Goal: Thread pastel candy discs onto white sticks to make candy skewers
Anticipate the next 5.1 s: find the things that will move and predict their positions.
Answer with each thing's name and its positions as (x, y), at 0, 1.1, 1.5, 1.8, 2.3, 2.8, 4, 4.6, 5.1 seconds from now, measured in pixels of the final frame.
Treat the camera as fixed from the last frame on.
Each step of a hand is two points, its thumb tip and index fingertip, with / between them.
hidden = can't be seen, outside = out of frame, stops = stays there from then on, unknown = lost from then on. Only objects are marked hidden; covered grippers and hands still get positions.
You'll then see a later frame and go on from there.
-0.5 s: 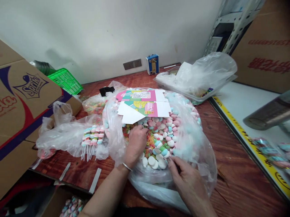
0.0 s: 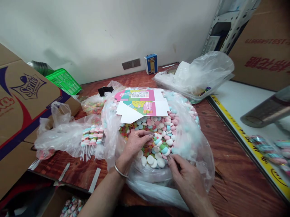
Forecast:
blue and green candy skewer: (161, 146) (156, 143) (170, 123) (164, 124) (191, 124) (181, 127) (181, 136) (175, 138) (171, 152)
blue and white candy disc: hidden hidden hidden hidden hidden hidden (171, 145) (160, 140) (157, 137)
left hand: (155, 135)/(155, 135) (151, 132)/(159, 136) (160, 127)/(166, 126) (161, 128)/(163, 124) (167, 130)/(173, 131) (166, 132)/(171, 127) (170, 143)/(173, 140) (166, 143)/(165, 136) (161, 141)/(161, 133)
right hand: (168, 157)/(167, 162) (160, 151)/(157, 155) (173, 130)/(170, 132) (171, 130)/(167, 129) (182, 132)/(180, 127) (178, 137)/(176, 131) (175, 150)/(172, 139) (178, 154)/(175, 149) (188, 173)/(180, 171)

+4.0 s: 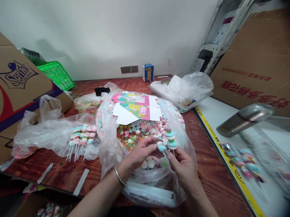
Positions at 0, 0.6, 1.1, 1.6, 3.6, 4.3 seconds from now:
blue and green candy skewer: (170, 139) (165, 140) (161, 152) (160, 152) (77, 124) hidden
blue and white candy disc: (161, 146) (152, 141) (150, 139) (152, 141) hidden hidden
left hand: (161, 144)/(164, 142) (158, 144)/(157, 139) (153, 142)/(154, 135) (154, 146)/(156, 134) (81, 121)/(79, 121) unknown
right hand: (165, 150)/(163, 141) (167, 154)/(164, 151) (174, 171)/(167, 170) (170, 171)/(165, 174) (154, 169)/(152, 162) (164, 188)/(160, 185)

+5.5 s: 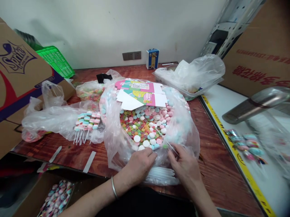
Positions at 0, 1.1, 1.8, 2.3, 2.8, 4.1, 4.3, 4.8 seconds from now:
white skewer stick: (171, 147) (160, 135) (159, 135) (169, 132) (163, 131) (156, 138) stops
pink and white candy disc: hidden hidden hidden (161, 132) (156, 133) (147, 126) stops
left hand: (154, 159)/(156, 159) (145, 144)/(148, 141) (153, 137)/(155, 136) (163, 131)/(162, 128) (159, 134)/(160, 128) (149, 128)/(148, 122) stops
right hand: (170, 150)/(169, 147) (163, 142)/(161, 140) (159, 141)/(159, 140) (163, 135)/(162, 135) (166, 138)/(162, 135) (167, 153)/(164, 147) (166, 153)/(162, 150) (165, 153)/(162, 150)

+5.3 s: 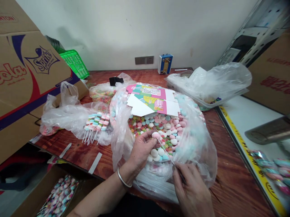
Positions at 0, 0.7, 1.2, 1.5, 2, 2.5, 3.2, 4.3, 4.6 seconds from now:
white skewer stick: (166, 152) (166, 155) (167, 155) (182, 149) (176, 153) (180, 156) (177, 157) (190, 128) (167, 121)
pink and white candy disc: (156, 136) (159, 139) (166, 153) (186, 153) (180, 157) (184, 159) (180, 161) (190, 133) (171, 125)
left hand: (159, 137)/(157, 132) (159, 143)/(163, 135) (163, 155)/(172, 149) (163, 147)/(169, 137) (168, 147)/(168, 148) (170, 149)/(171, 151) (172, 149)/(173, 147) (167, 127)/(173, 128) (167, 126)/(171, 126)
right hand: (175, 168)/(171, 164) (171, 168)/(166, 161) (168, 161)/(162, 159) (193, 165)/(189, 157) (190, 166)/(186, 167) (193, 171)/(187, 165) (186, 176)/(182, 168) (186, 136)/(181, 135) (176, 130)/(171, 130)

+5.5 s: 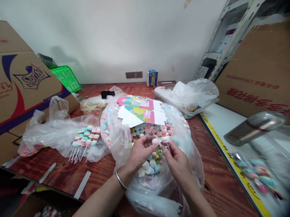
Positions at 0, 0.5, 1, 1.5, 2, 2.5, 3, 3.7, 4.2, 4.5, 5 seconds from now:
white skewer stick: (164, 135) (161, 150) (163, 153) (159, 152) (156, 151) (152, 152) (152, 149) (148, 148) (149, 149) (151, 151) (151, 153)
pink and white candy disc: (165, 140) (168, 157) (168, 160) (163, 158) (159, 156) (155, 156) (156, 153) (152, 152) (153, 153) (154, 155) (154, 157)
pink and white candy disc: (156, 142) (151, 140) (156, 143) (156, 146) (153, 146) (149, 148) (150, 146) (145, 145) (146, 146) (149, 149) (148, 150)
left hand: (161, 144)/(157, 139) (155, 143)/(152, 137) (158, 147)/(157, 141) (158, 150)/(160, 144) (134, 138)/(137, 137) (138, 137)/(138, 134) (138, 142)/(141, 141) (138, 141)/(141, 138) (140, 144)/(143, 139) (142, 140)/(142, 138) (143, 143)/(142, 141)
right hand: (163, 146)/(159, 143) (174, 168)/(168, 159) (175, 171)/(170, 168) (167, 169)/(165, 172) (163, 162)/(161, 165) (159, 163)/(156, 162) (160, 158)/(159, 159) (157, 157)/(156, 158) (158, 158)/(155, 159) (156, 160)/(153, 159) (157, 163)/(154, 160)

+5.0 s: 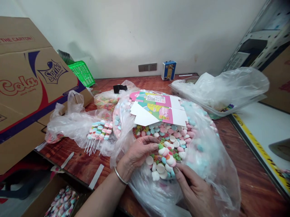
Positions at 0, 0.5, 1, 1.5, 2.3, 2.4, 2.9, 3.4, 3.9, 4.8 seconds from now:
white skewer stick: (167, 156) (165, 154) (167, 157) (186, 141) (185, 143) (185, 143) (194, 143) (184, 162) (183, 162) (173, 166)
pink and white candy disc: (171, 161) (169, 159) (170, 164) (187, 147) (187, 150) (187, 150) (194, 150) (193, 174) (191, 174) (177, 182)
pink and white candy disc: (164, 152) (162, 149) (166, 156) (185, 139) (185, 141) (185, 141) (193, 141) (184, 161) (183, 162) hidden
blue and pink candy disc: hidden hidden hidden hidden hidden hidden (182, 150) (168, 140) (175, 145) (168, 154)
left hand: (159, 145)/(158, 142) (160, 141)/(163, 142) (169, 146)/(174, 154) (158, 132)/(161, 131) (160, 129)/(160, 130) (162, 131)/(161, 132) (186, 150)/(183, 146) (172, 144)/(171, 139) (175, 150)/(177, 141) (178, 151)/(179, 153)
right hand: (175, 169)/(170, 164) (174, 175)/(170, 161) (172, 174)/(167, 176) (187, 152)/(180, 154) (188, 155)/(180, 154) (187, 155)/(180, 153) (186, 155)/(183, 149) (195, 188)/(189, 175) (192, 187)/(187, 186) (169, 188)/(160, 172)

